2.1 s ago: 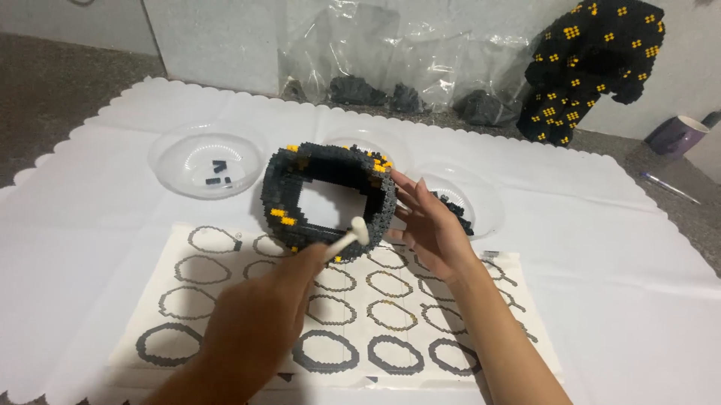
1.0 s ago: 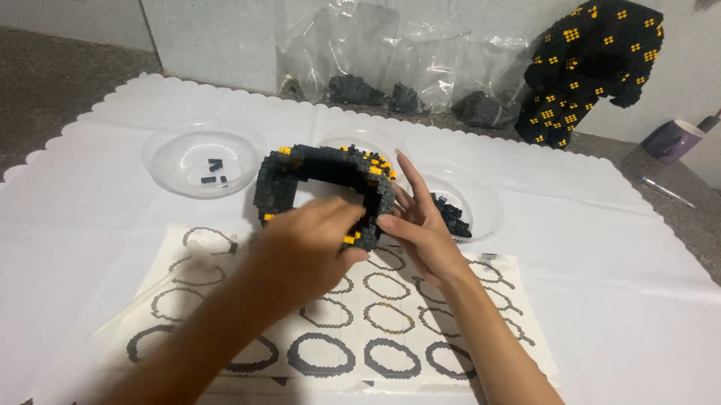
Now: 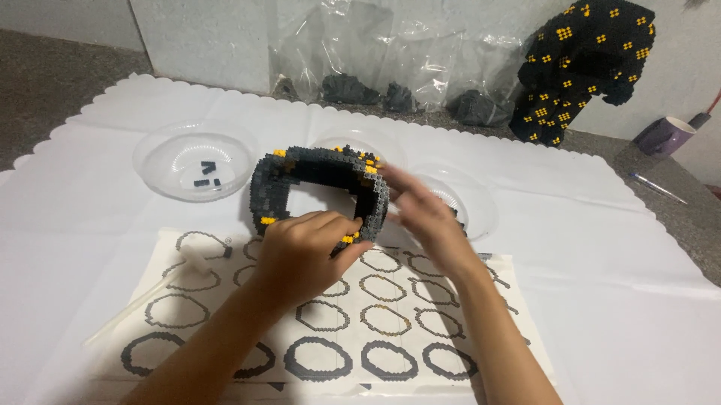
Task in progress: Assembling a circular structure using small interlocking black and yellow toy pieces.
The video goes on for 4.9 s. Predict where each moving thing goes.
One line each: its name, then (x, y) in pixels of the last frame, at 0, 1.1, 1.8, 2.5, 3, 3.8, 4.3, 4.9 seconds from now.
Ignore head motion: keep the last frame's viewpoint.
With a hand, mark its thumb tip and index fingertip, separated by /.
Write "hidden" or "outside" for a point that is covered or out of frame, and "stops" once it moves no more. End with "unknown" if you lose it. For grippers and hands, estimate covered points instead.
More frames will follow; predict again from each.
tiny yellow brick: hidden hidden hidden hidden (401, 150) (364, 215) (359, 218) (332, 234)
left hand: (369, 251)/(354, 233) (368, 256)/(345, 246) (369, 243)/(346, 241) (370, 243)/(346, 240) (380, 242)/(351, 208) (360, 221)/(356, 212) (351, 225)/(357, 206) (327, 220)/(337, 211)
right hand: (398, 204)/(388, 165) (367, 233)/(381, 173) (423, 173)/(420, 161) (397, 179)/(392, 168) (412, 151)/(413, 131) (398, 198)/(398, 171) (374, 206)/(375, 169) (370, 219)/(377, 166)

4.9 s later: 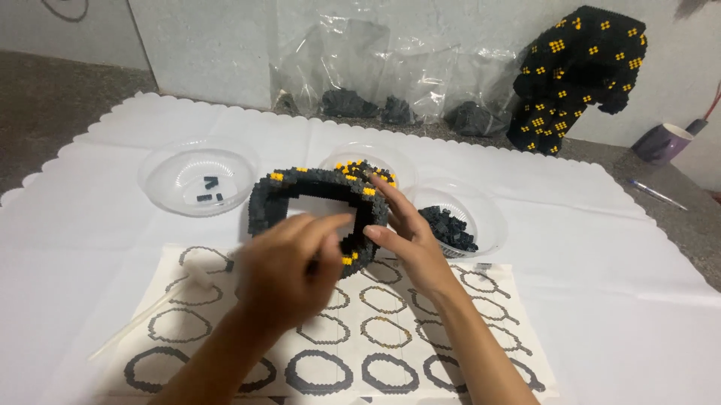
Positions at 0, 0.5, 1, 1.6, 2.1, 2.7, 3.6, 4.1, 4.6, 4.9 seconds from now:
black and yellow brick ring structure: (318, 222) (318, 239) (313, 238) (319, 236) (316, 235) (316, 224) stops
tiny yellow brick: (332, 246) (309, 260) hidden hidden hidden (368, 241) (365, 252) stops
left hand: (326, 234)/(336, 224) (226, 169)/(249, 171) (322, 285)/(330, 279) (318, 240)/(327, 237) (353, 242)/(343, 246) (362, 249)/(364, 239) (359, 261)/(352, 257) (360, 263)/(355, 255) (355, 267)/(355, 259) (351, 271)/(353, 260)
right hand: (369, 231)/(376, 178) (381, 262)/(372, 184) (384, 259)/(366, 183) (395, 217)/(370, 183) (387, 218)/(368, 183) (387, 207)/(373, 185) (385, 209)/(375, 186) (386, 209)/(375, 187) (381, 212)/(376, 186) (380, 212)/(374, 185)

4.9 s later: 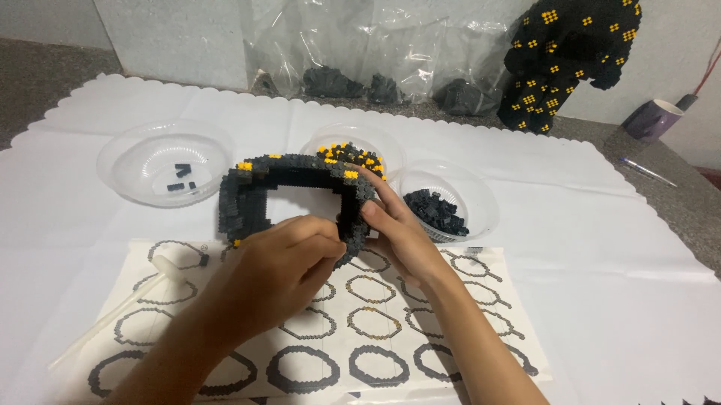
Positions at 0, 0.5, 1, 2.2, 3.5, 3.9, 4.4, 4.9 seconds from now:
small white plastic mallet: (114, 312) (114, 312) (114, 312) (114, 312) hidden (85, 287) (324, 298) (312, 297)
left hand: (334, 266)/(335, 254) (335, 258)/(334, 247) (334, 263)/(336, 251) (336, 257)/(336, 252) (171, 274)/(153, 261) (101, 309)/(95, 285) (319, 320)/(314, 288) (311, 316)/(303, 285)

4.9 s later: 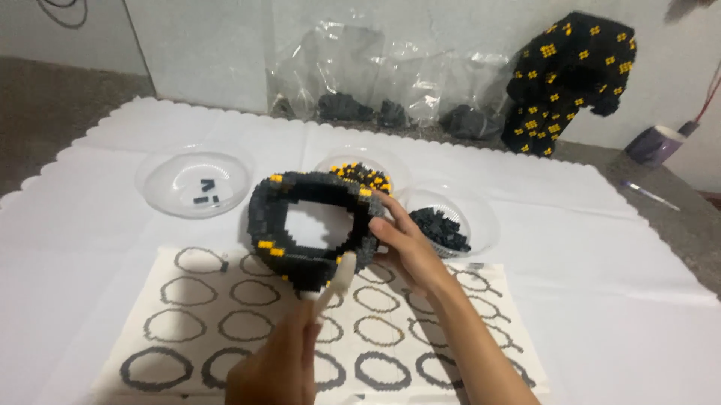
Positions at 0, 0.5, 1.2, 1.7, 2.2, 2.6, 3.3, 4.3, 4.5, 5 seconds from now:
small white plastic mallet: (328, 295) (333, 286) (265, 261) (120, 289) stops
left hand: (324, 318)/(317, 290) (318, 310)/(311, 286) (258, 283)/(254, 265) (149, 273)/(149, 251) (352, 272)/(340, 255) (356, 270)/(334, 258) stops
right hand: (375, 218)/(375, 193) (375, 218)/(376, 194) (377, 215)/(377, 194) (376, 218)/(378, 196) (378, 216)/(375, 194) (378, 212)/(373, 192) (459, 234)/(449, 213) (444, 229)/(442, 214) (446, 221)/(446, 207) (447, 233)/(440, 222)

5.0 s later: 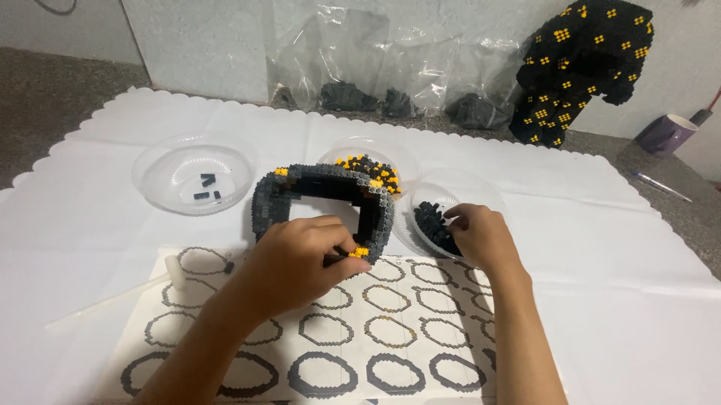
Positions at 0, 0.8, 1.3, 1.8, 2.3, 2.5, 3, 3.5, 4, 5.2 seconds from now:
tiny black brick: hidden (428, 204) (373, 234) (370, 236) hidden hidden hidden hidden hidden hidden
left hand: (365, 270)/(340, 259) (365, 269)/(342, 257) (374, 250)/(363, 227) (367, 243)/(362, 234) (354, 262)/(349, 256) (353, 264)/(345, 257) (351, 264)/(342, 257) (348, 265)/(339, 262) (346, 265)/(339, 263) (349, 260)/(343, 253)
right hand: (455, 228)/(448, 216) (439, 208)/(435, 191) (389, 233)/(393, 224) (403, 208)/(405, 196) (389, 210)/(384, 180) (387, 210)/(383, 183) (386, 216)/(388, 185) (384, 219)/(384, 186) stops

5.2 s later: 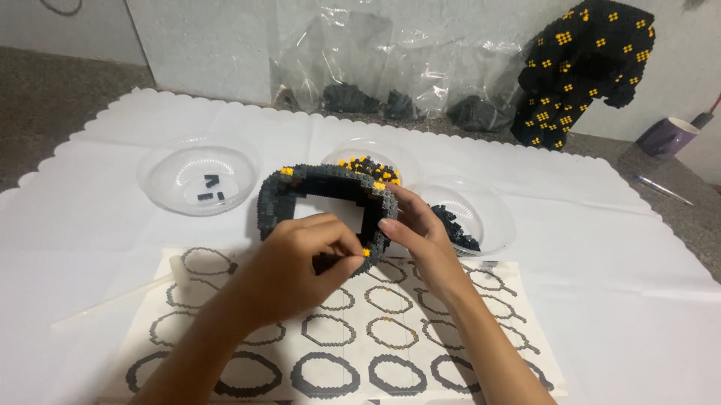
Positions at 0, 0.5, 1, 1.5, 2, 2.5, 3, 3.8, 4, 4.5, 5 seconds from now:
black and yellow brick ring structure: (327, 222) (326, 225) (327, 225) (329, 220) (329, 221) (327, 219) (330, 220) (344, 211) (348, 221) (353, 218) (347, 225)
small white plastic mallet: (119, 296) (119, 296) (119, 296) (119, 296) (326, 272) (339, 274) (141, 278) (120, 342) stops
left hand: (354, 262)/(348, 255) (359, 269)/(357, 258) (359, 261)/(358, 248) (147, 292)/(128, 267) (266, 317)/(278, 279) (287, 294)/(295, 265) (130, 290)/(127, 273) (328, 220)/(298, 154) (327, 221)/(303, 170) (328, 211)/(318, 168) (305, 208)/(298, 171)
right hand: (385, 224)/(390, 187) (384, 231)/(386, 190) (386, 228)/(387, 191) (390, 217)/(391, 188) (390, 215)/(390, 190) (386, 217)/(388, 189) (384, 227)/(387, 195) (415, 203)/(383, 198) (412, 199)/(380, 205) (418, 196)/(383, 201) (418, 198)/(385, 203)

